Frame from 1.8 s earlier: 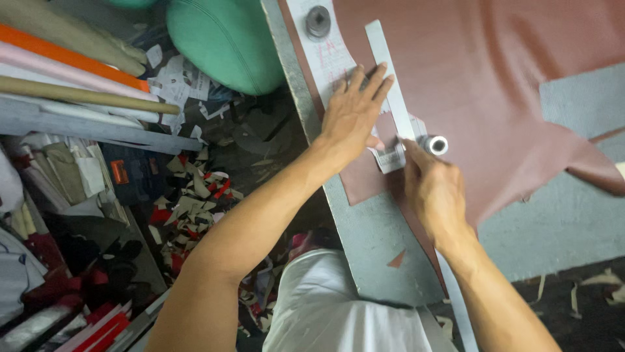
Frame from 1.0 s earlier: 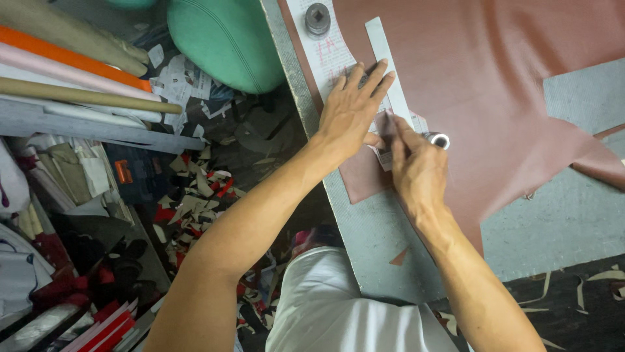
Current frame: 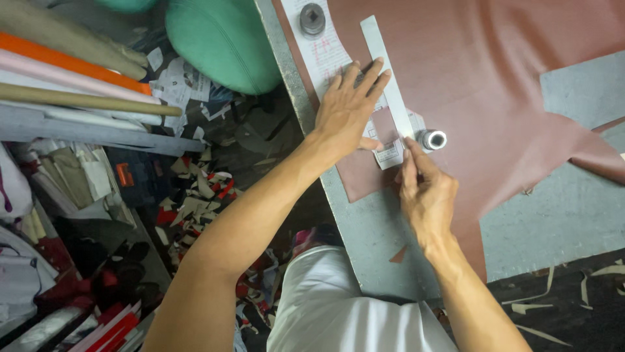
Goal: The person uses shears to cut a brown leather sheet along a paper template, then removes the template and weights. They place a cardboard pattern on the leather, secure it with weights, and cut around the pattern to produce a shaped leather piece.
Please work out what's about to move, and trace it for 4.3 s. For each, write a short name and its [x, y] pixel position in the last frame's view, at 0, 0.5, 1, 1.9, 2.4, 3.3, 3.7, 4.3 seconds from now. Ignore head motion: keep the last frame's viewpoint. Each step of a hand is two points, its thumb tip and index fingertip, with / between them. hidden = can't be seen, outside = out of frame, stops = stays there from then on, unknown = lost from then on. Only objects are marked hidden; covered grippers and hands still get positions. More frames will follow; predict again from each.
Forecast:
long metal ruler: [414, 154] [414, 154] [414, 154] [416, 177] [412, 148] [537, 102] stops
white marking pencil: [404, 144] [395, 150] [387, 151] [508, 310] [484, 331] [608, 63] [622, 61] [622, 61]
left hand: [374, 152]/[386, 71] [373, 157]/[385, 69] [372, 156]/[385, 69] [379, 152]/[395, 58] [381, 99]/[354, 19] [387, 224]/[383, 210] [366, 211]/[363, 197] [359, 185]/[373, 162]
right hand: [406, 152]/[404, 137] [399, 167]/[399, 146] [393, 168]/[393, 147] [493, 308]/[492, 301] [466, 304]/[473, 296] outside unknown

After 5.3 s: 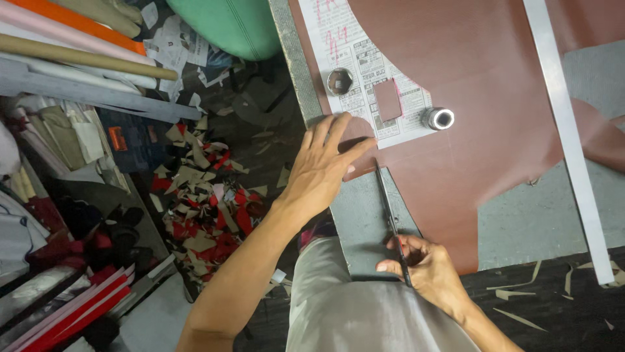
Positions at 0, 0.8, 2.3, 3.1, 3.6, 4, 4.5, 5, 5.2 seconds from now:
black and red shears: [394, 230] [390, 215] [425, 167] [446, 124] [433, 115] [417, 110] [411, 112] [394, 206] [392, 241]
small brown leather offcut: [358, 152] [358, 152] [358, 152] [358, 152] [358, 152] [358, 152] [359, 151] [271, 177] hidden
left hand: [350, 167]/[372, 139] [352, 168]/[348, 116] [354, 171]/[331, 108] [358, 171]/[333, 111] [354, 171]/[331, 111] [354, 171]/[331, 111] [355, 172]/[333, 110] [262, 184]/[270, 134] [216, 178]/[222, 141]
right hand: [379, 266]/[390, 253] [377, 248]/[388, 236] [443, 208]/[456, 200] [489, 161]/[496, 139] [484, 148]/[483, 123] [471, 143]/[466, 120] [455, 150]/[454, 125] [413, 254]/[424, 234] [399, 282]/[404, 263]

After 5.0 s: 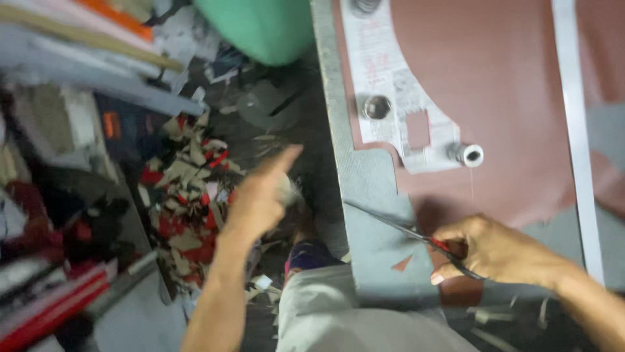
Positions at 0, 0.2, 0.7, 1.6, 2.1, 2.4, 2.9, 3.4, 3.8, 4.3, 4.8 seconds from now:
black and red shears: [418, 237] [406, 266] [419, 248] [277, 111] [240, 3] outside outside outside stops
left hand: [278, 196]/[293, 147] [229, 185]/[240, 148] [301, 69]/[308, 56] outside outside outside outside stops
right hand: [429, 285]/[438, 264] [405, 308]/[410, 289] [402, 289]/[412, 271] [245, 116]/[260, 123] outside/[203, 12] outside outside outside outside outside outside

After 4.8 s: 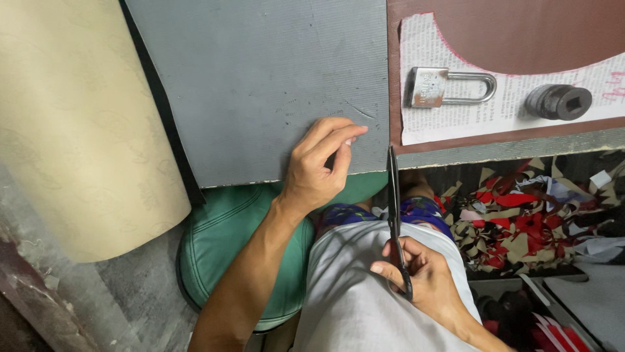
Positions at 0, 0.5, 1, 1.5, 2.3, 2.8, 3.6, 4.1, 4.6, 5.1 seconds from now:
black and red shears: [394, 223] [395, 224] [395, 225] [396, 222] [395, 230] [409, 230] outside outside outside outside
left hand: [347, 140]/[361, 128] [347, 140]/[362, 128] [348, 141]/[362, 129] [349, 140]/[362, 128] [347, 141]/[361, 130] [348, 139]/[361, 126] [477, 153]/[501, 132] outside outside outside
right hand: [376, 268]/[383, 260] [376, 269]/[382, 260] [377, 269]/[384, 262] [378, 268]/[385, 261] [380, 276]/[386, 266] [404, 278]/[410, 261] outside outside outside outside

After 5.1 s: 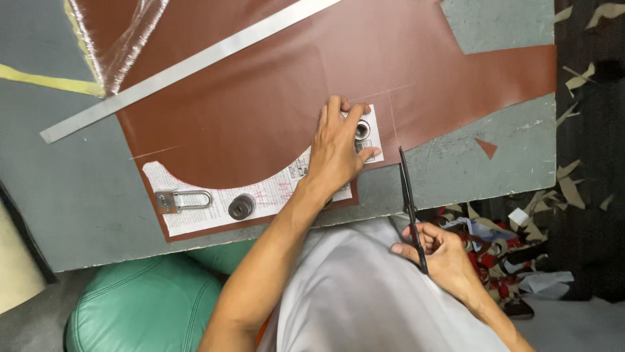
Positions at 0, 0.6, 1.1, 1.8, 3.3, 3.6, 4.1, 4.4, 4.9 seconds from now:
black and red shears: [411, 211] [411, 210] [409, 201] [407, 184] [456, 143] [473, 86] [473, 71] [451, 75] [428, 83]
left hand: [376, 154]/[368, 109] [378, 162]/[368, 110] [379, 163]/[369, 112] [379, 164]/[369, 112] [395, 140]/[373, 112] [390, 136]/[372, 113] [391, 146]/[371, 112] [391, 141]/[370, 114] [391, 141]/[377, 120]
right hand: [395, 249]/[405, 241] [394, 248]/[406, 240] [391, 240]/[405, 232] [390, 220]/[400, 211] [477, 177]/[469, 175] [511, 115]/[505, 101] [522, 88]/[512, 71] [501, 95]/[488, 77] [472, 105]/[460, 87]

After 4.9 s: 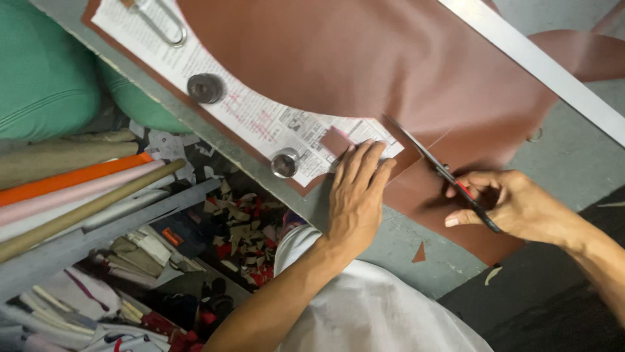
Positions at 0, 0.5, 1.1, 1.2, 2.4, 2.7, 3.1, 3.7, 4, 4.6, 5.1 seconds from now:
black and red shears: [444, 173] [437, 163] [464, 144] [473, 136] [487, 106] [483, 105] [468, 109] [450, 111] [436, 113] [413, 113] [404, 116]
left hand: [379, 184]/[391, 160] [381, 184]/[389, 164] [376, 182]/[383, 139] [377, 182]/[383, 138] [377, 183]/[382, 139] [377, 182]/[380, 139] [375, 187]/[381, 141] [374, 190]/[384, 146] [374, 190]/[387, 145] [327, 164]/[296, 133] [316, 163]/[299, 144]
right hand: [448, 223]/[455, 200] [437, 211]/[446, 193] [488, 191]/[483, 170] [501, 181]/[491, 157] [521, 150]/[512, 120] [520, 148]/[510, 118] [516, 151]/[506, 126] [485, 159]/[482, 129] [480, 156]/[476, 132] [444, 162]/[445, 136] [431, 166]/[433, 140]

